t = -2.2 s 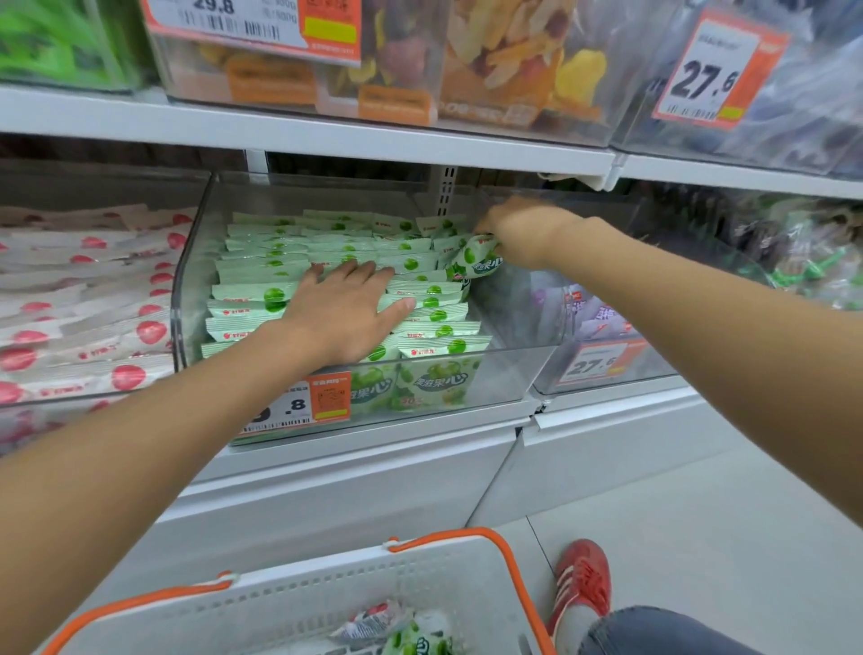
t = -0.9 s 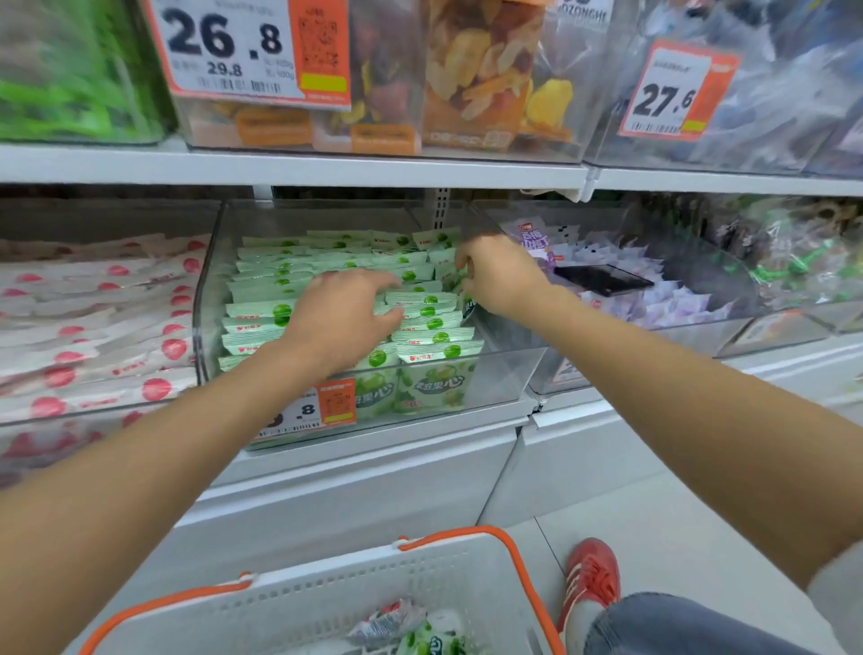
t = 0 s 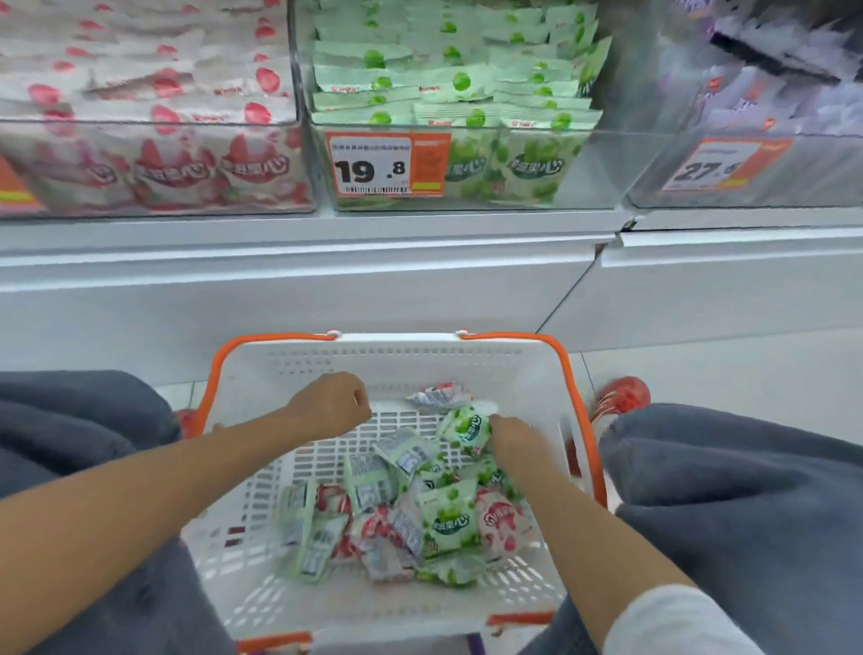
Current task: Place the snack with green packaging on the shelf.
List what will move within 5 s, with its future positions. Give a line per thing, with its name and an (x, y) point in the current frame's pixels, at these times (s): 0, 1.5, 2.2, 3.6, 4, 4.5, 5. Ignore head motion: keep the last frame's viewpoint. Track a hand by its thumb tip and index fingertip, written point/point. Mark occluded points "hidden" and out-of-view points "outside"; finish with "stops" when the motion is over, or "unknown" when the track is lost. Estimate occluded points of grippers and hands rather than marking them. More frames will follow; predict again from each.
green snack packet: hidden (627, 11) (586, 68) (599, 77) (599, 77) hidden hidden
green snack packet: (465, 428) (465, 428) (465, 428) (465, 428) (459, 428) (449, 400) (514, 265)
left hand: (365, 409)/(361, 417) (519, 70)/(511, 25) (517, 75)/(502, 54) (364, 378)/(355, 393) (368, 417)/(362, 427) (392, 414)/(382, 401) (509, 325)/(500, 297)
right hand: (501, 438)/(495, 427) (686, 4)/outside (606, 67)/(600, 39) (481, 393)/(468, 395) (476, 425)/(480, 411) (448, 409)/(456, 385) (538, 299)/(547, 278)

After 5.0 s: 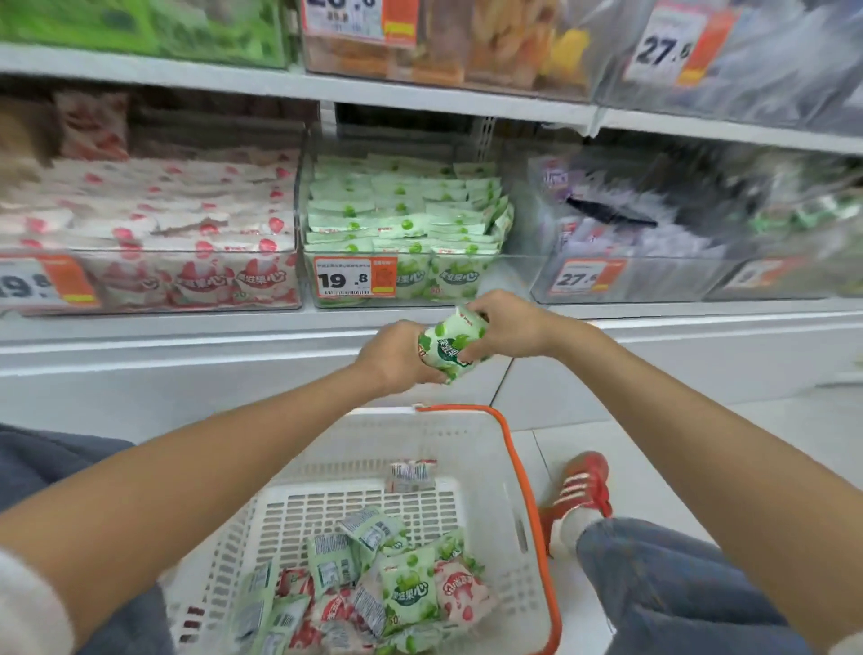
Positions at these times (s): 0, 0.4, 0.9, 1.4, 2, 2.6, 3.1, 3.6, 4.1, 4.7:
green snack packet: (452, 343) (520, 199) (517, 220) (500, 218) (500, 231) (498, 236) (509, 228) (509, 228) (509, 228) hidden
green snack packet: (372, 529) (372, 529) (372, 529) (372, 529) (372, 529) (372, 529) (372, 529) (366, 520) (368, 464) (487, 268)
left hand: (447, 386)/(440, 365) (449, 208)/(459, 208) (498, 224)/(485, 224) (488, 208)/(488, 211) (497, 218)/(483, 223) (488, 219)/(483, 223) (431, 300)/(431, 307) (319, 481)/(309, 493) (347, 480)/(334, 453) (478, 311)/(471, 268)
right hand: (463, 363)/(468, 348) (549, 197)/(532, 195) (549, 200)/(514, 201) (527, 203)/(505, 201) (504, 229)/(504, 215) (518, 213)/(511, 210) (473, 301)/(465, 301) (377, 525)/(390, 515) (392, 457)/(377, 459) (507, 265)/(532, 249)

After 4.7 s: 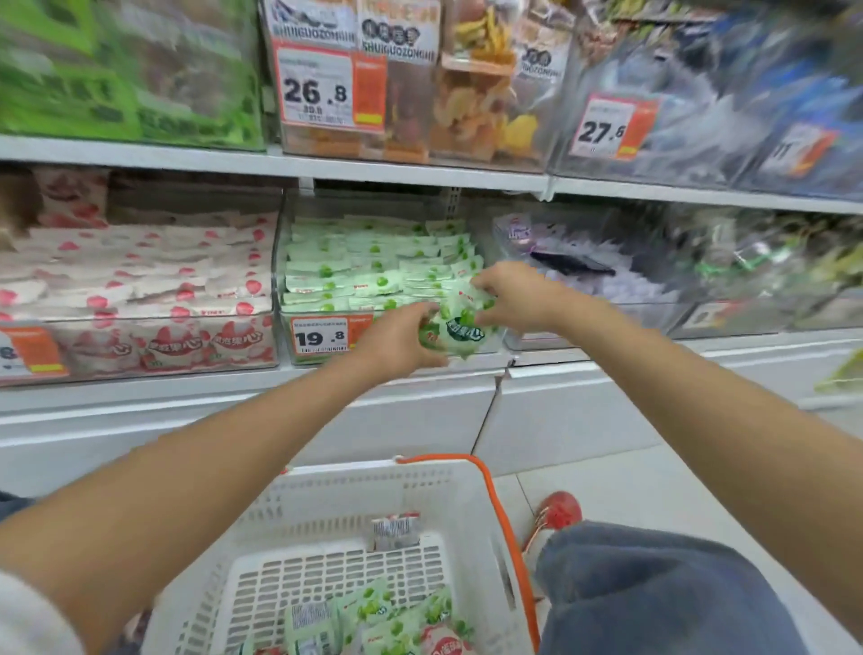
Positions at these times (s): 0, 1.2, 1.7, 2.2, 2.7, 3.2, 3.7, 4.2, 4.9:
green snack packet: (458, 324) (472, 286) (477, 293) (477, 293) (477, 293) hidden hidden hidden hidden
green snack packet: (394, 637) (394, 637) (394, 637) outside (390, 473) (492, 260) (486, 271) (483, 292) (478, 305)
left hand: (452, 365)/(444, 323) (429, 278)/(419, 270) (331, 528)/(324, 533) (318, 583)/(318, 586) (399, 505)/(391, 488) (423, 286)/(413, 265) (422, 296)/(431, 277) (423, 297)/(427, 281) (426, 300)/(424, 286)
right hand: (477, 321)/(498, 307) (489, 282)/(482, 272) (422, 483)/(413, 484) (400, 643)/(398, 627) (410, 482)/(409, 468) (515, 254)/(510, 258) (516, 256)/(505, 259) (502, 275)/(487, 277) (490, 291)/(483, 286)

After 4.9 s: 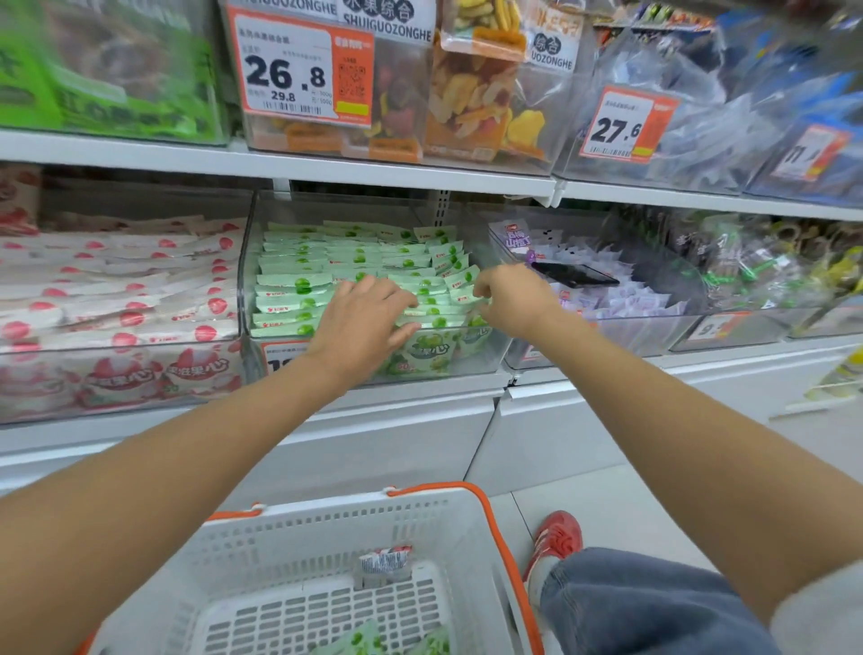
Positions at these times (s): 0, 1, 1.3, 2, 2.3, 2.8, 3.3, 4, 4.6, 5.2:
green snack packet: outside outside (337, 615) (492, 298) (506, 297) (495, 295) (493, 311) (481, 341) stops
green snack packet: (353, 642) (353, 642) (353, 642) (353, 642) (353, 642) (353, 642) (353, 642) (353, 642) (353, 642) outside
left hand: (419, 321)/(415, 303) outside (323, 592)/(323, 596) (426, 351)/(421, 325) (410, 309)/(409, 313) (406, 311)/(406, 312) (407, 309)/(405, 310) (410, 310)/(410, 303) (274, 587)/(271, 603) outside
right hand: (489, 307)/(480, 301) (384, 647)/(373, 644) (354, 613)/(342, 601) (507, 297)/(537, 301) (527, 280)/(537, 288) (522, 278)/(532, 274) (509, 296)/(522, 292) (489, 306)/(482, 313) (412, 573)/(408, 597) outside/(370, 648)

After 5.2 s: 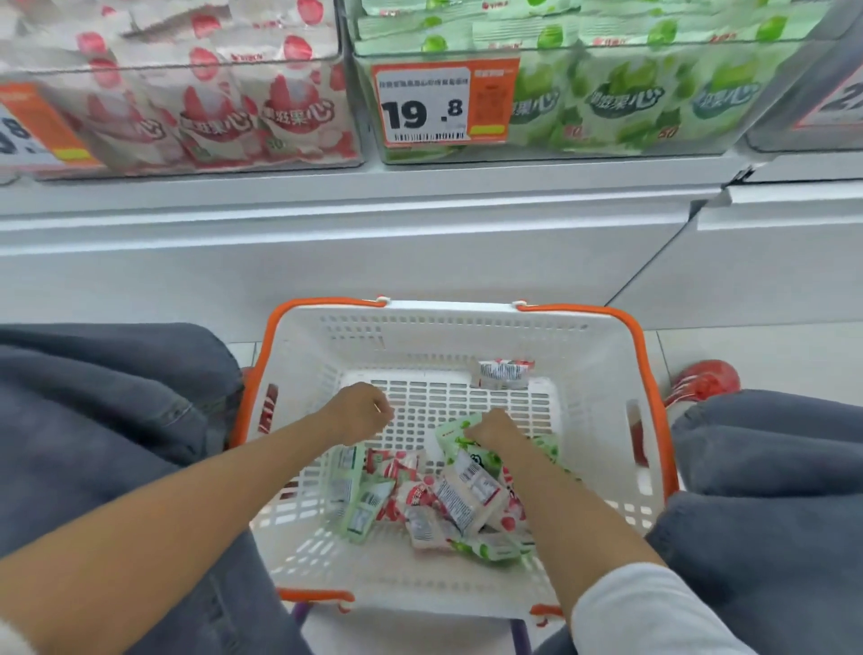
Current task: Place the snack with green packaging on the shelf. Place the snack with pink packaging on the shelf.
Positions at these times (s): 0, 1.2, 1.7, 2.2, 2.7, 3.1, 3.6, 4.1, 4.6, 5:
green snack packet: (461, 440) outside outside outside outside stops
pink snack packet: (504, 373) (504, 373) (504, 373) (504, 373) (504, 373) (504, 373) (504, 373) (492, 388) (385, 336) (288, 218)
left hand: (376, 415)/(376, 415) outside outside outside outside outside (374, 331)/(368, 336) (396, 388)/(386, 396) (375, 336)/(373, 323) (247, 168)/(271, 226)
right hand: (471, 436)/(482, 430) outside outside outside outside outside (488, 331)/(478, 333) (509, 390)/(514, 386) (403, 323)/(416, 296) (302, 227)/(306, 207)

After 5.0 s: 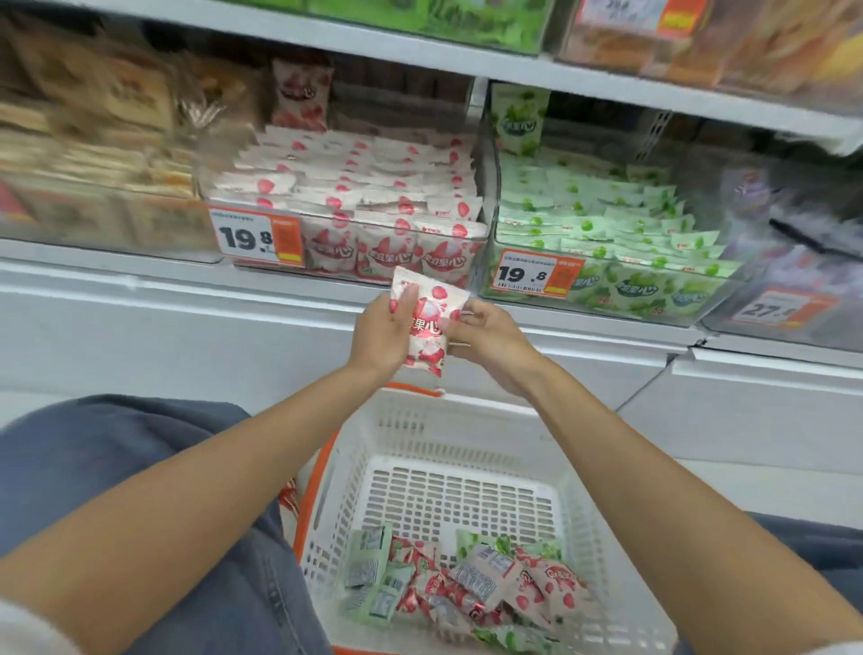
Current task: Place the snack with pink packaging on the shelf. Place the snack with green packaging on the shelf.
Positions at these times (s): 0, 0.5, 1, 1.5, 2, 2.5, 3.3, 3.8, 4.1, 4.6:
pink snack packet: (426, 320) (341, 127) (297, 96) (297, 98) (294, 97) stops
green snack packet: (367, 555) (367, 555) (367, 555) (367, 555) (367, 555) (367, 555) (366, 559) (473, 383) (527, 280) (533, 125)
left hand: (412, 286)/(414, 323) (235, 121)/(234, 133) (221, 133)/(217, 141) (221, 136)/(218, 142) (225, 138)/(220, 142) (352, 258)/(340, 279) (367, 475)/(372, 482) (466, 368)/(452, 390) (513, 252)/(494, 280) (477, 161)/(466, 184)
right hand: (436, 327)/(437, 315) (346, 124)/(363, 124) (306, 89)/(322, 92) (278, 99)/(333, 79) (294, 103)/(337, 99) (390, 229)/(389, 232) (395, 544)/(387, 543) (487, 353)/(497, 374) (529, 276)/(533, 286) (541, 111)/(547, 121)

